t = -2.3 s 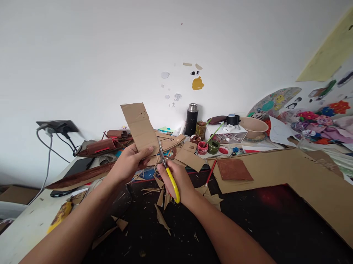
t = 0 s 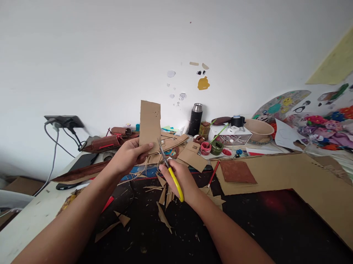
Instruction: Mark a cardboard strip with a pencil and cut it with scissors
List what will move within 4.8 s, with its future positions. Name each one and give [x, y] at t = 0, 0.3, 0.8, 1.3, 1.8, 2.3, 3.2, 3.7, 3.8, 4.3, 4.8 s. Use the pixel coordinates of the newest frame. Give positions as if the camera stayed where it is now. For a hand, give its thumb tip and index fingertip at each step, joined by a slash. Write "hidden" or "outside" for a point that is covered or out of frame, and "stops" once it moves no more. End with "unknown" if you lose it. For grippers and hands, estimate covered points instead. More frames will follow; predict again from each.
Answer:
brown cardboard strip: [149, 126] [150, 127] [152, 127] [154, 126] [153, 125] [152, 126] [156, 128] [158, 129] stops
left hand: [156, 143]/[145, 150] [155, 144]/[144, 150] [154, 143]/[144, 149] [157, 142]/[151, 149] [155, 142]/[147, 147] [154, 142]/[146, 148] [157, 144]/[150, 150] [161, 146]/[153, 153] stops
right hand: [158, 166]/[164, 173] [158, 168]/[164, 175] [157, 168]/[164, 175] [155, 169]/[162, 176] [149, 175]/[156, 174] [148, 179]/[155, 173] [156, 166]/[159, 175] [156, 165]/[162, 175] [156, 165]/[163, 176] [159, 163]/[163, 175] [159, 164]/[163, 175]

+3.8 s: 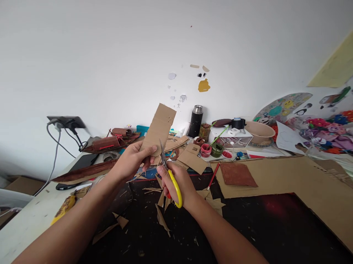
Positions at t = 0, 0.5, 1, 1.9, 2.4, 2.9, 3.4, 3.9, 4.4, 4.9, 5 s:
brown cardboard strip: [158, 130] [158, 129] [159, 129] [160, 134] [165, 131] [166, 132] [166, 134] [167, 138] stops
left hand: [160, 147]/[153, 154] [160, 148]/[155, 155] [159, 148]/[153, 156] [157, 150]/[149, 156] [161, 146]/[157, 157] [160, 147]/[154, 158] [159, 148]/[151, 159] [157, 150]/[146, 162] [159, 147]/[153, 159] [156, 147]/[148, 159] [156, 147]/[147, 158]

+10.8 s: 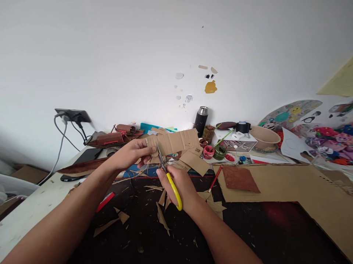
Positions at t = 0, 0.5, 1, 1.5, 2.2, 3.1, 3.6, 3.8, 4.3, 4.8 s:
brown cardboard strip: [173, 142] [179, 139] [178, 141] stops
left hand: [160, 151]/[150, 157] [166, 148]/[159, 159] [163, 150]/[156, 158] [163, 150]/[155, 157] [162, 148]/[154, 156] [164, 150]/[155, 158] [163, 149]/[156, 159] [165, 149]/[156, 159] [163, 149]/[156, 158] [162, 149]/[153, 157]
right hand: [155, 171]/[165, 182] [159, 166]/[165, 176] [158, 168]/[166, 179] [154, 171]/[158, 175] [151, 180]/[154, 169] [155, 170]/[159, 174] [155, 170]/[161, 176] [157, 168]/[163, 177] [156, 169]/[164, 177] [157, 169]/[166, 177]

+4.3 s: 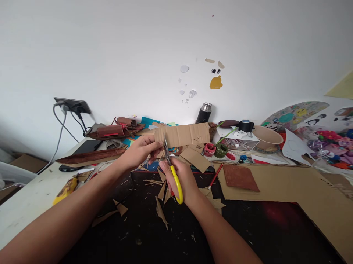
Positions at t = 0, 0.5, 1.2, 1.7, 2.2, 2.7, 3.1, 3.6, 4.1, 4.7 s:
brown cardboard strip: [182, 136] [181, 136] [181, 139] [180, 138] [182, 137] [176, 137] [157, 106] [157, 118] [154, 134] [156, 141]
scissors with yellow and red handles: [172, 167] [171, 167] [168, 168] [171, 168] [171, 167] [168, 168] [164, 173] [182, 159] [184, 158] [181, 161]
left hand: [166, 143]/[157, 153] [164, 144]/[155, 151] [167, 141]/[159, 150] [166, 143]/[155, 150] [163, 135]/[155, 147] [159, 133]/[152, 140] [142, 119]/[137, 124] [170, 145]/[168, 142] [156, 124]/[159, 126] [159, 139]/[162, 127]
right hand: [157, 163]/[165, 172] [158, 163]/[166, 172] [154, 163]/[158, 168] [155, 166]/[162, 171] [157, 164]/[163, 169] [154, 168]/[158, 170] [150, 173]/[154, 175] [173, 149]/[172, 158] [173, 151]/[177, 160] [167, 155]/[174, 164]

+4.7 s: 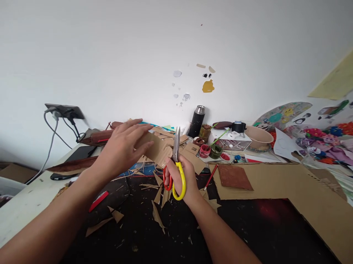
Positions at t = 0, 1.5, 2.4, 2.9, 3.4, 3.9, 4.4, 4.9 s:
brown cardboard strip: [150, 144] [137, 110] [156, 124] [157, 125] [158, 127] [160, 130] [179, 140] [184, 144]
scissors with yellow and red handles: [176, 164] [164, 169] [171, 166] [172, 164] [172, 167] [179, 161] [180, 166] [178, 165]
left hand: [153, 143]/[156, 131] [143, 126]/[142, 133] [159, 143]/[154, 152] [162, 143]/[155, 152] [161, 142]/[155, 152] [159, 142]/[155, 149] [168, 155]/[161, 164] [164, 145]/[156, 157]
right hand: [162, 158]/[169, 167] [160, 164]/[149, 166] [169, 155]/[156, 165] [168, 153]/[160, 168] [165, 154]/[161, 171] [175, 149]/[168, 159] [174, 149]/[177, 163] [170, 150]/[175, 170]

